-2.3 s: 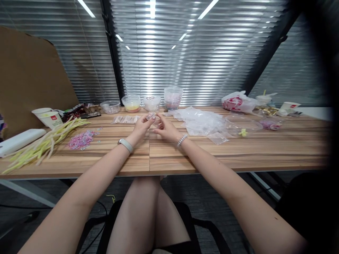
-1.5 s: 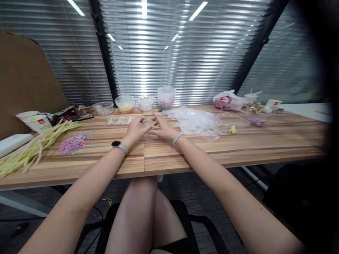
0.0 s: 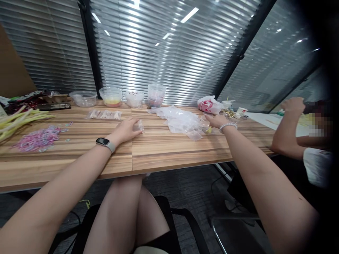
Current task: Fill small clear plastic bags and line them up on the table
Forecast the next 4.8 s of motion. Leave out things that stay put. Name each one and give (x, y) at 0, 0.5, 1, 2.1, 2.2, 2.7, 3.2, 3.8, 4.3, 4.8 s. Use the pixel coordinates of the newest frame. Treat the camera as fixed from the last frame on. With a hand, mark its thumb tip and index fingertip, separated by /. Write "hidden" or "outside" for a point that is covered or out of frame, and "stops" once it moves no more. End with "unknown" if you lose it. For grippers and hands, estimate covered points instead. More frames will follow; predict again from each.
small clear plastic bag: (138, 126) (137, 126) (136, 126) (140, 119) (139, 120) (140, 120) (139, 119) (141, 121) stops
small bunch of yellow strips: (209, 130) (202, 117) (191, 99) (153, 114) (152, 115) (150, 116) (147, 117) (143, 121) stops
left hand: (142, 131)/(139, 120) (142, 131)/(140, 120) (142, 132)/(140, 121) (142, 127)/(139, 112) (142, 127)/(140, 113) (144, 127)/(142, 115) (143, 123)/(138, 112) (144, 126)/(141, 113) (144, 125)/(141, 112) (146, 128)/(145, 114)

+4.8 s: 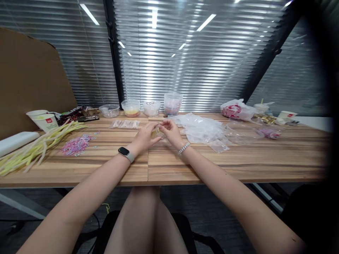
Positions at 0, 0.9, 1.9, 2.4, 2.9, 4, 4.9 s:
small clear plastic bag: (156, 131) (163, 131) (123, 129) (111, 128) (105, 125) (107, 127) (107, 127)
small bunch of yellow strips: (156, 131) (159, 133) (124, 132) (109, 132) (104, 128) stops
small empty clear plastic bag: hidden hidden hidden hidden hidden (193, 133) (167, 127)
small bag of pale pink strips: (127, 124) (127, 124) (127, 124) hidden hidden (120, 122) (120, 122)
small bag of pale pink strips: (136, 124) (136, 124) (136, 124) (131, 123) (127, 121) stops
right hand: (159, 126)/(163, 123) (157, 130)/(156, 126) (160, 131)/(160, 124) (157, 135)/(155, 126) (156, 135)/(153, 126) (188, 135)/(193, 127) (174, 124)/(169, 122)

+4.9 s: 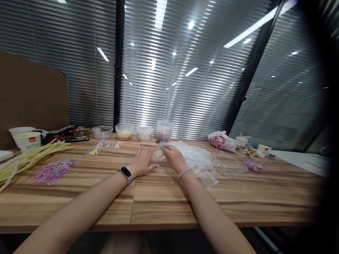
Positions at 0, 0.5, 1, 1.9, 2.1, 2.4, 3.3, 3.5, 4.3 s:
small empty clear plastic bag: (158, 155) (153, 157) (153, 159) (153, 161) (153, 163) (153, 161) stops
left hand: (158, 165)/(155, 147) (155, 164)/(155, 149) (152, 166)/(155, 152) (157, 166)/(156, 156) (159, 169)/(157, 157) (156, 168)/(155, 155) (155, 167)/(153, 162) (155, 166)/(154, 163) (157, 167)/(156, 156)
right hand: (166, 153)/(161, 150) (159, 154)/(153, 150) (157, 159)/(156, 150) (159, 167)/(151, 161) (158, 167)/(152, 163) (158, 167)/(153, 164) (156, 168)/(150, 163) stops

